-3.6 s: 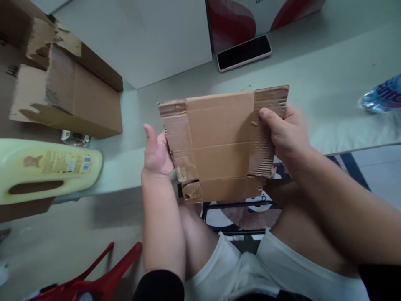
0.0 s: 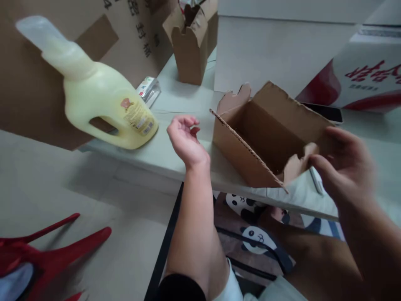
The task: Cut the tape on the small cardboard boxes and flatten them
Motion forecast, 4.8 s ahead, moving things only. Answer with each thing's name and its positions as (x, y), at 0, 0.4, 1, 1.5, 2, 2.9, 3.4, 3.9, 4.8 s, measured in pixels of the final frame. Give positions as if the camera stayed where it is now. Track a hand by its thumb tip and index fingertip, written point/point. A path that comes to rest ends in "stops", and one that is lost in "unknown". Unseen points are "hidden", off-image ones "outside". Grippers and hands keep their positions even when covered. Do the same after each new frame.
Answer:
small brown cardboard box: (266, 138) (277, 149) (275, 161) (284, 172) (281, 172) (280, 169) (282, 162) (270, 152) (291, 130)
left hand: (171, 120)/(188, 126) (248, 105)/(248, 115) (282, 129)/(275, 114) (282, 130)/(276, 122) (267, 126)/(275, 126) (267, 130)/(273, 127) (267, 130)/(270, 129) (254, 125)/(252, 123) (273, 130)/(272, 148)
right hand: (300, 156)/(320, 128) (324, 164)/(367, 143) (339, 187)/(344, 170) (354, 183)/(338, 173) (377, 206)/(354, 173) (349, 197)/(330, 186) (365, 187)/(337, 170) (353, 173)/(342, 151) unknown

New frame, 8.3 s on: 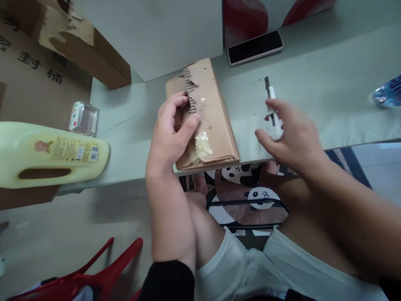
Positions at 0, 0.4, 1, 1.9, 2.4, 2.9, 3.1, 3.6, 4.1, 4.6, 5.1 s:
white utility knife: (273, 107) (258, 123) stops
small brown cardboard box: hidden (200, 108) (215, 104) (221, 108) (211, 106) (200, 104) (201, 112) hidden hidden hidden hidden
small brown cardboard box: (88, 50) (88, 50) (88, 50) (88, 50) (88, 50) (88, 50) (88, 50) (88, 50) (88, 50) (88, 50) (100, 87)
right hand: (258, 134)/(264, 105) (241, 142)/(239, 134) (245, 140)/(246, 108) unknown

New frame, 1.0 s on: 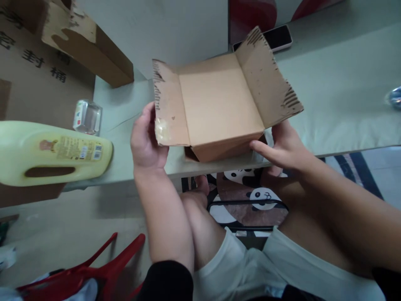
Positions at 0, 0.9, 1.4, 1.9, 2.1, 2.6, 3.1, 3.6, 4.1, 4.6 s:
small brown cardboard box: (219, 105) (225, 108) (214, 106) (203, 104) (204, 113) hidden hidden hidden hidden hidden
small brown cardboard box: (91, 48) (91, 48) (91, 48) (91, 48) (91, 48) (91, 48) (91, 48) (91, 48) (102, 85) (236, 147)
left hand: (147, 108)/(163, 106) (182, 126)/(178, 126) unknown

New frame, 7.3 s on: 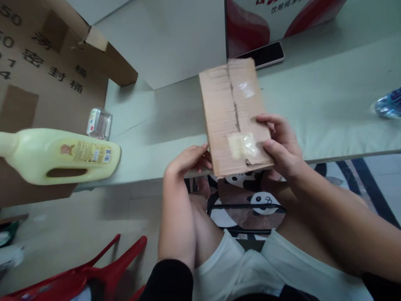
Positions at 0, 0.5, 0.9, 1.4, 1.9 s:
white utility knife: (251, 109) (251, 109) (258, 128) (345, 126) (305, 158)
small brown cardboard box: (235, 117) (209, 148) (205, 150) (216, 136) (227, 133)
left hand: (212, 144)/(207, 155) (177, 125)/(174, 118) (174, 125)/(170, 120) (178, 120)/(175, 117) (185, 117)/(180, 112)
right hand: (260, 143)/(254, 118) (249, 137)/(236, 128) (259, 141)/(258, 120) (313, 140)/(324, 121) (288, 159)/(278, 153)

